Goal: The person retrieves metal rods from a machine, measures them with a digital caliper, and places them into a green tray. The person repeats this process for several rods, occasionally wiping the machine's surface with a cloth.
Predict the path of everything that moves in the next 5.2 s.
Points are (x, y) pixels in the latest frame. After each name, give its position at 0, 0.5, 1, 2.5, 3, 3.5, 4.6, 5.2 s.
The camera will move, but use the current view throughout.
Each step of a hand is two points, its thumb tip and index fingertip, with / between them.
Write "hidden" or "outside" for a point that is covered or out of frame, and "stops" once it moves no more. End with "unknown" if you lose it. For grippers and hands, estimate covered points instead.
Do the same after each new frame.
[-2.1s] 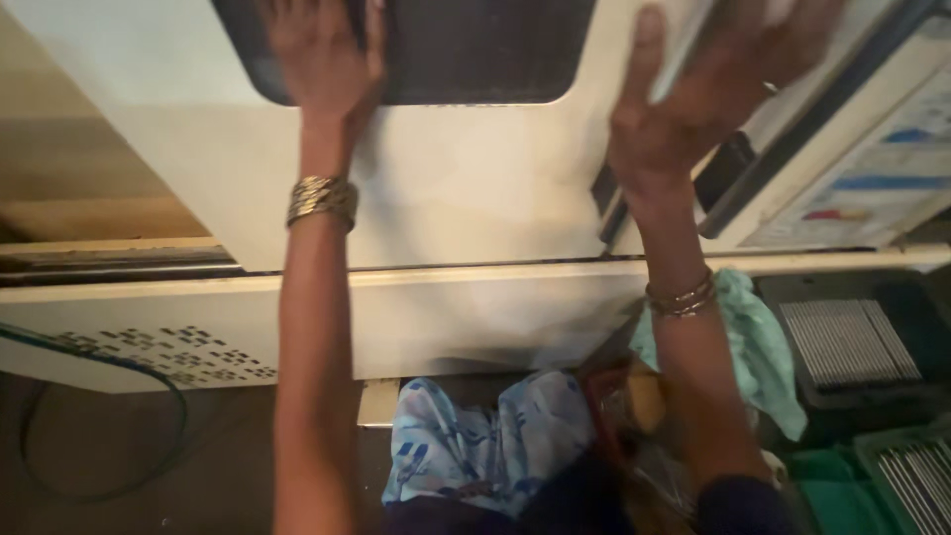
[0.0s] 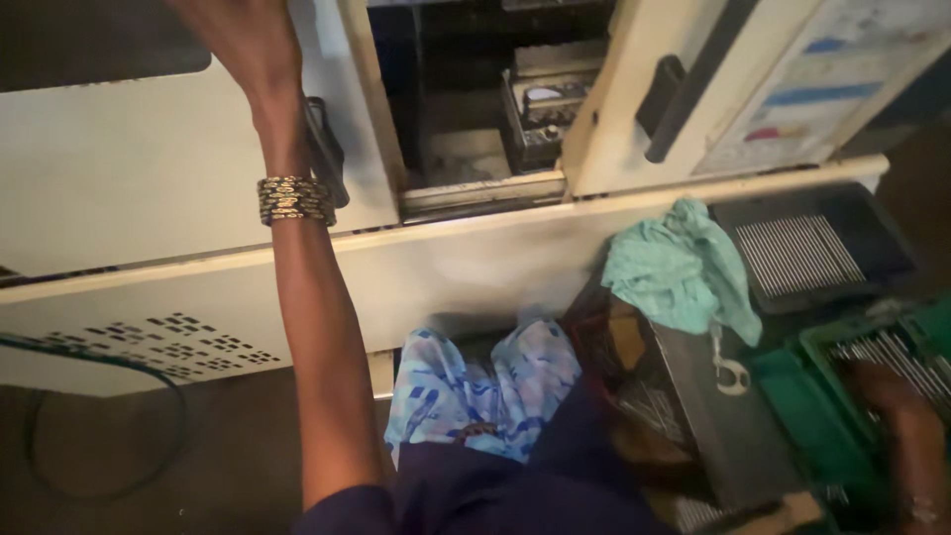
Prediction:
cream sliding machine door with window: (186, 111) (112, 130) (94, 137) hidden (57, 95) (54, 85) (194, 172) (222, 164)
thin steel rod: hidden hidden hidden (463, 5) outside outside hidden (728, 252)
left hand: outside outside/(127, 18) outside/(42, 9) unknown
right hand: (834, 370)/(833, 364) (850, 390)/(852, 382) unknown

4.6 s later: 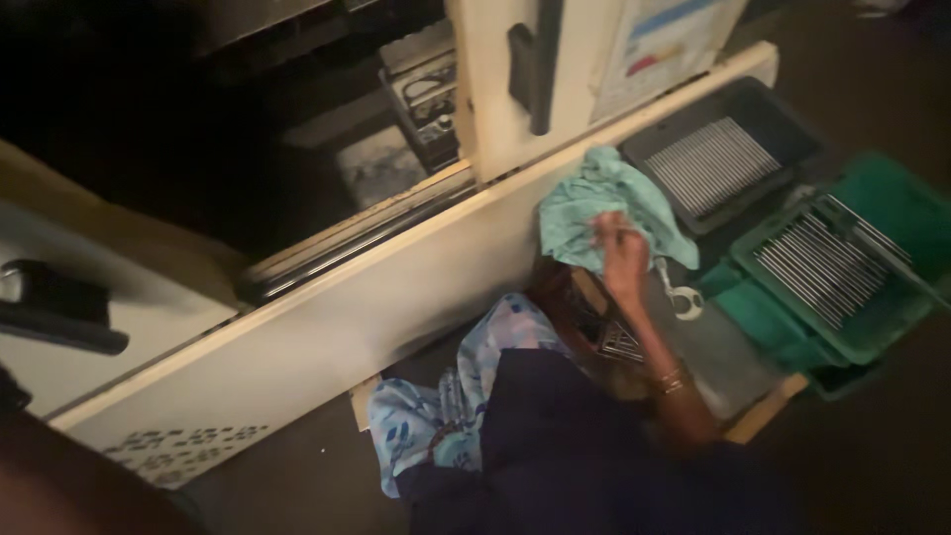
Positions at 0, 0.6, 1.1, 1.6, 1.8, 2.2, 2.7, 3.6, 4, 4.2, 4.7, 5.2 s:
cream sliding machine door with window: (67, 305) (92, 286) (96, 276) (117, 262) (128, 252) (135, 234) (189, 197) (289, 137) (301, 129) (295, 134) stops
thin steel rod: hidden (653, 194) (659, 185) (665, 185) (663, 187) (662, 186) (661, 185) (682, 192) (680, 169) (681, 156) (634, 221) (698, 345)
thin steel rod: hidden hidden (677, 204) (675, 228) (674, 228) (676, 212) (678, 191) (702, 223) (694, 212) (689, 203) (634, 263) (605, 267)
left hand: (70, 96)/(52, 92) (141, 99)/(136, 107) (122, 114)/(126, 130) (73, 135)/(92, 159) (67, 134)/(88, 159) (129, 114)/(128, 123) (280, 97)/(257, 88) (451, 90)/(403, 50) (467, 87)/(405, 39) (535, 180)/(501, 140) (637, 289)/(647, 285) (608, 294)/(616, 289)
right hand: (611, 215)/(595, 224) (663, 184)/(641, 187) (697, 171)/(659, 176) (713, 171)/(680, 177) (712, 168)/(679, 176) (653, 176)/(631, 185) (680, 158)/(654, 183) (689, 207)/(673, 200) (712, 164)/(683, 165) (716, 145)/(693, 143) (652, 215)/(629, 208) (701, 341)/(691, 340)

